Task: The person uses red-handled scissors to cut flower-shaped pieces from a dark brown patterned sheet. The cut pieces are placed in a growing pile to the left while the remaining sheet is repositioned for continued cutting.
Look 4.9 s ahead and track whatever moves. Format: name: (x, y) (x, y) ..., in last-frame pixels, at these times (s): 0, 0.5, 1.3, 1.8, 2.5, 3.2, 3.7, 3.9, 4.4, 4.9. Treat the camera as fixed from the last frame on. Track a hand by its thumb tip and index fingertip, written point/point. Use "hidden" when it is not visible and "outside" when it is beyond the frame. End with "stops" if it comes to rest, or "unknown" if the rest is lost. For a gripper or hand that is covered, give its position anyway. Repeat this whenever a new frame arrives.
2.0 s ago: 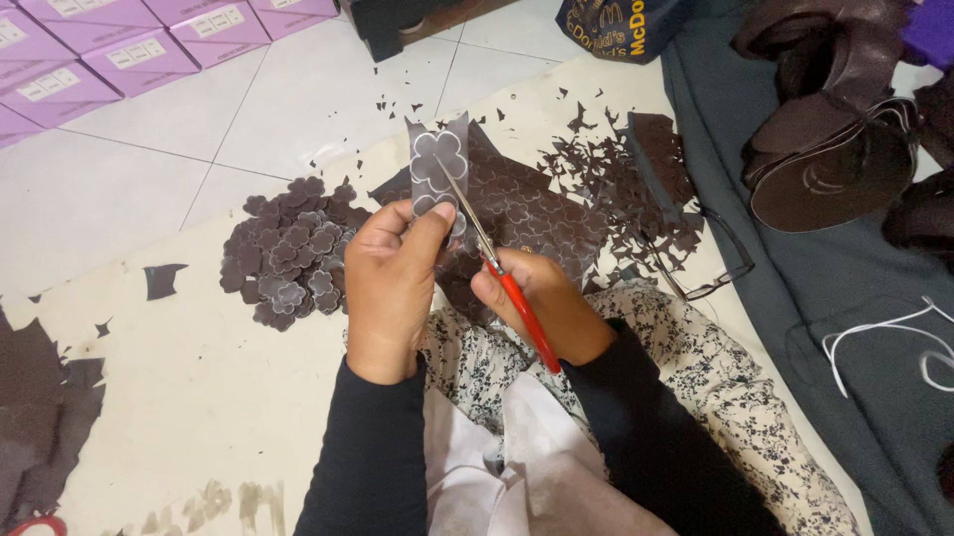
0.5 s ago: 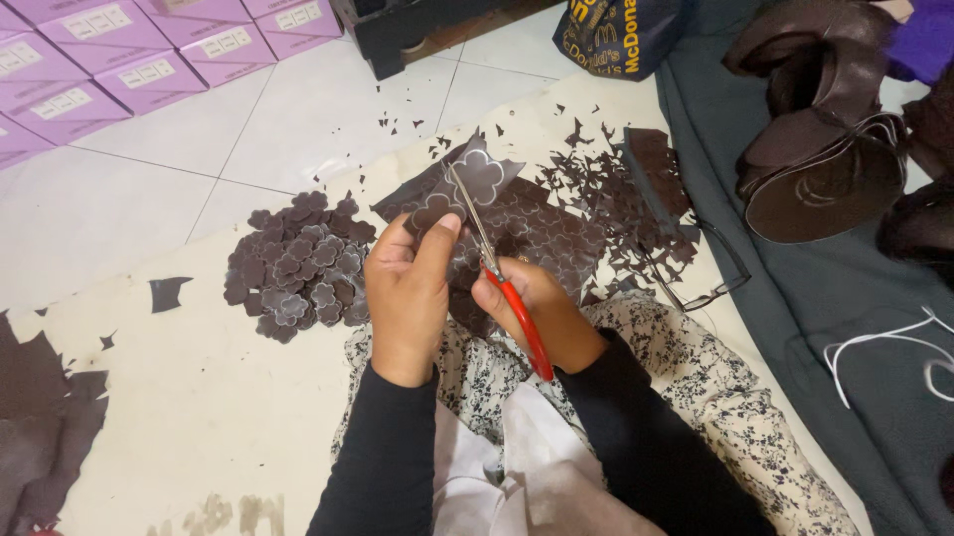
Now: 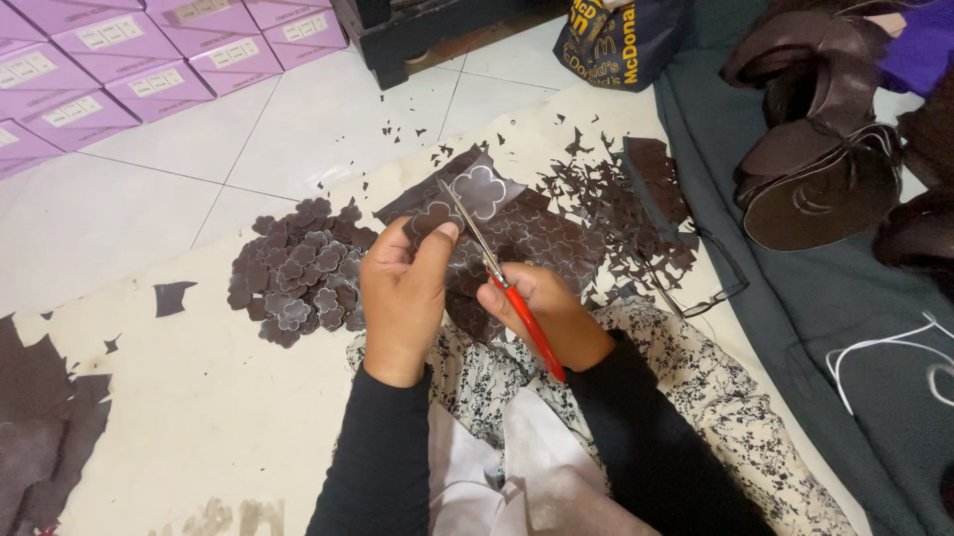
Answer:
dark brown flower-outlined piece: (480, 192) (485, 195) (480, 211) (492, 227) (489, 237) (493, 193) (491, 208) (488, 211) (485, 235) hidden
right hand: (480, 289)/(500, 309) (480, 292)/(497, 309) (480, 295)/(505, 318) (486, 304)/(498, 313) (479, 308)/(495, 321) (475, 285)/(477, 303) (476, 292)/(486, 314) (472, 292)/(489, 316) (473, 298)/(494, 323) (478, 286)/(494, 312)

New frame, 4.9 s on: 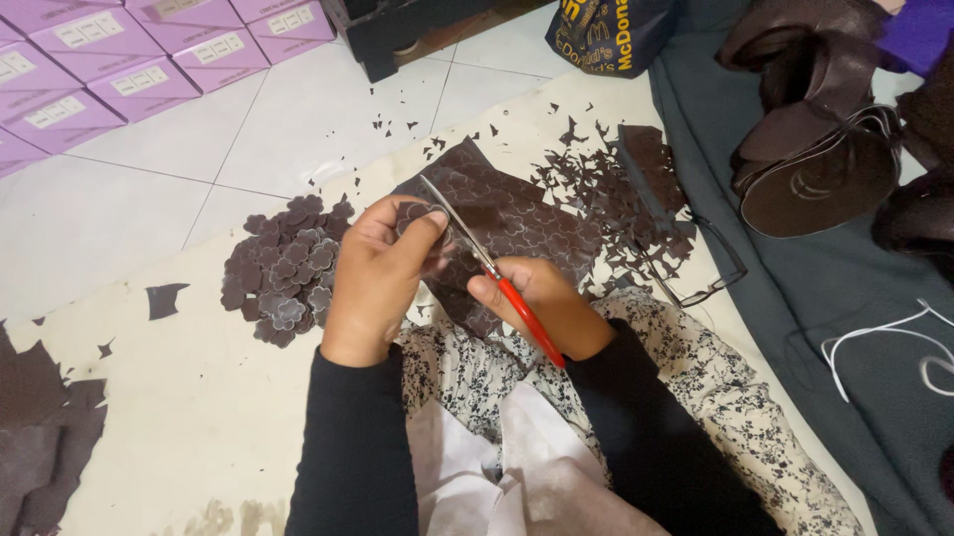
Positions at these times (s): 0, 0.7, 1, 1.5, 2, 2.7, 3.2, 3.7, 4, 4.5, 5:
red-handled scissors: (496, 274) (498, 259) (514, 250) (561, 232) (539, 267) (515, 310) (518, 309) (510, 303) (503, 295) (494, 288) (493, 289)
dark brown flower-outlined piece: (422, 222) (425, 227) (430, 234) (486, 250) (461, 230) (451, 233) (457, 234) (444, 230) (438, 236) (434, 228) (427, 228)
left hand: (437, 218)/(439, 217) (434, 225)/(435, 220) (443, 238)/(443, 229) (488, 267)/(496, 267) (469, 245)/(467, 231) (454, 241)/(453, 249) (462, 246)/(458, 258) (451, 238)/(442, 259) (448, 239)/(441, 243) (443, 235)/(435, 243) (437, 233)/(426, 242)
right hand: (472, 281)/(490, 307) (468, 275)/(493, 293) (473, 271)/(490, 284) (510, 251)/(505, 245) (496, 289)/(504, 291) (483, 331)/(494, 328) (495, 319)/(493, 339) (490, 309)/(497, 336) (481, 303)/(495, 324) (471, 302)/(481, 310) (472, 302)/(480, 317)

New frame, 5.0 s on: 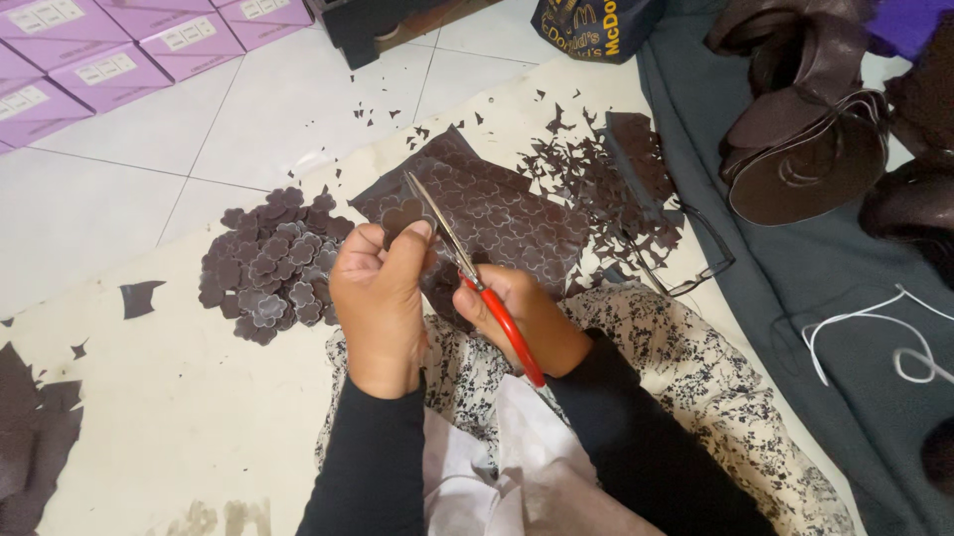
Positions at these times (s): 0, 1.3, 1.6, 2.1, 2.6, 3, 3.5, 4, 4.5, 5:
red-handled scissors: (477, 283) (479, 286) (482, 289) (482, 285) (486, 278) (488, 273) (520, 242) (550, 226) (550, 261) (533, 257)
dark brown flower-outlined piece: (407, 222) (399, 224) (398, 227) (413, 230) (433, 237) (417, 236) (441, 252) (474, 253) (300, 248) hidden
dark brown flower-outlined piece: (441, 283) (441, 283) (441, 283) (441, 283) (441, 283) (441, 283) (441, 283) (441, 283) (454, 264) (465, 250)
left hand: (417, 226)/(406, 236) (411, 232)/(372, 223) (410, 232)/(373, 221) (420, 236)/(415, 225) (437, 236)/(434, 236) (415, 231)/(413, 225) (455, 261)/(460, 247) (463, 254)/(465, 244) (325, 242)/(291, 251) (463, 281)/(464, 274)
right hand: (455, 297)/(465, 312) (457, 303)/(474, 320) (460, 305)/(480, 320) (459, 312)/(480, 315) (464, 290)/(480, 309) (467, 283)/(491, 310) (477, 265)/(478, 269) (510, 246)/(518, 262) (522, 286)/(542, 295) (507, 270)/(526, 287)

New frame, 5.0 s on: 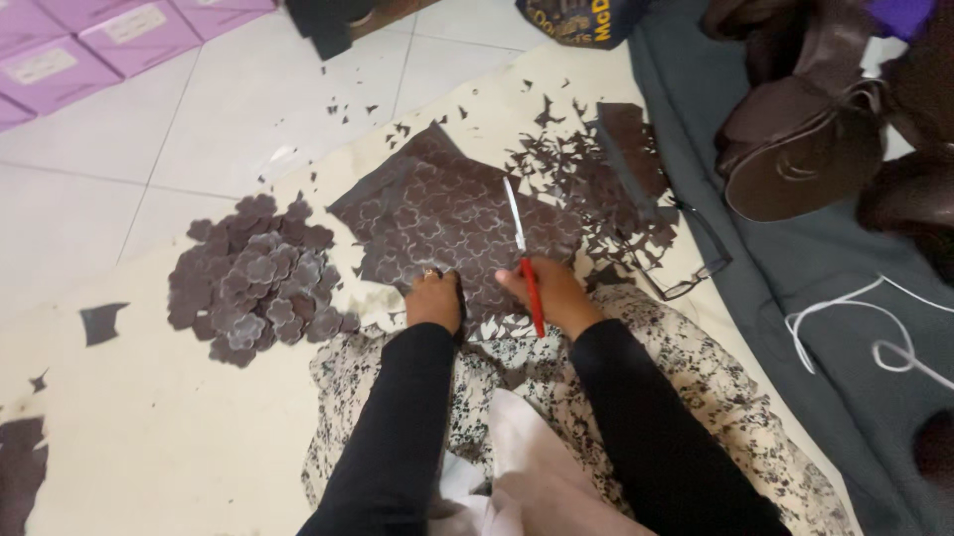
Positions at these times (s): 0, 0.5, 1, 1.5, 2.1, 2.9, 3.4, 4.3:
red-handled scissors: (525, 259) (525, 250) (568, 233) (541, 278) (511, 303) (503, 302) (502, 300) (502, 294)
dark brown flower-outlined piece: (455, 273) (464, 261) (489, 277) (504, 264) (459, 262) (416, 263) (438, 272) (453, 258)
left hand: (453, 283)/(454, 275) (435, 256)/(432, 253) (473, 283)/(468, 246) (484, 232)/(486, 188) (442, 250)/(422, 206) (425, 249)/(406, 218) (434, 243)/(430, 228) (449, 236)/(449, 243)
right hand: (498, 274)/(518, 290) (501, 264)/(518, 279) (512, 266)/(511, 263) (494, 319)/(509, 296) (476, 329)/(491, 326) (480, 323)/(497, 332) (479, 331)/(504, 328) (472, 300)/(463, 292)

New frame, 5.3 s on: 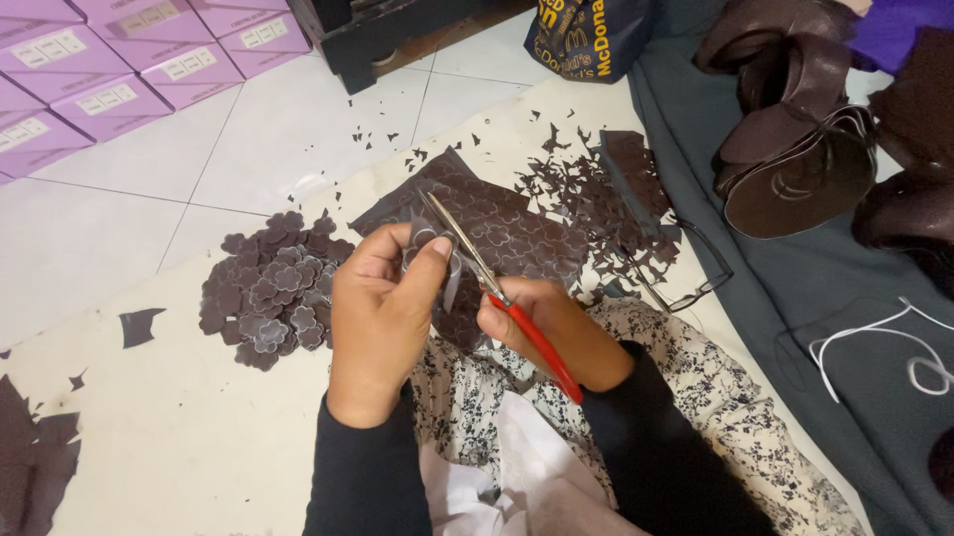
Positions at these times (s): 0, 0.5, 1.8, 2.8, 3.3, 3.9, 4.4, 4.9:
red-handled scissors: (499, 296) (504, 288) (499, 287) (501, 285) (498, 270) (496, 279) (500, 280) (500, 286)
dark brown flower-outlined piece: (429, 249) (433, 234) (436, 240) (439, 232) (432, 220) (428, 223) stops
left hand: (439, 244)/(447, 240) (440, 243)/(434, 229) (444, 247)/(454, 241) (444, 235)/(449, 227) (439, 225)/(440, 225) (435, 227)/(440, 221) (433, 226)/(435, 234) (434, 234)/(440, 236)
right hand: (479, 313)/(503, 334) (479, 301)/(504, 328) (480, 301)/(498, 324) (479, 295)/(502, 319) (478, 284)/(501, 306) (476, 292)/(499, 313) (478, 291)/(494, 315) (482, 300)/(500, 321)

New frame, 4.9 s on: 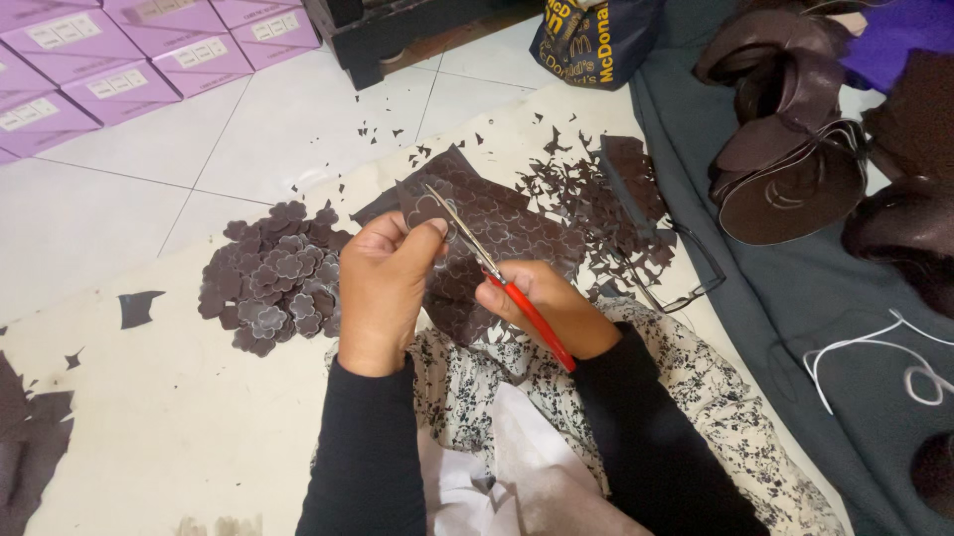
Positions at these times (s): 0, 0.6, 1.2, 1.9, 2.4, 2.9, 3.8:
dark brown flower-outlined piece: (428, 216) (447, 211) (436, 210) (431, 214) (436, 213) stops
right hand: (480, 290)/(496, 312) (484, 273)/(491, 301) (490, 260)/(492, 293) (471, 293)/(487, 316) (471, 283)/(488, 313) (477, 285)/(489, 305) (478, 289)/(494, 309)

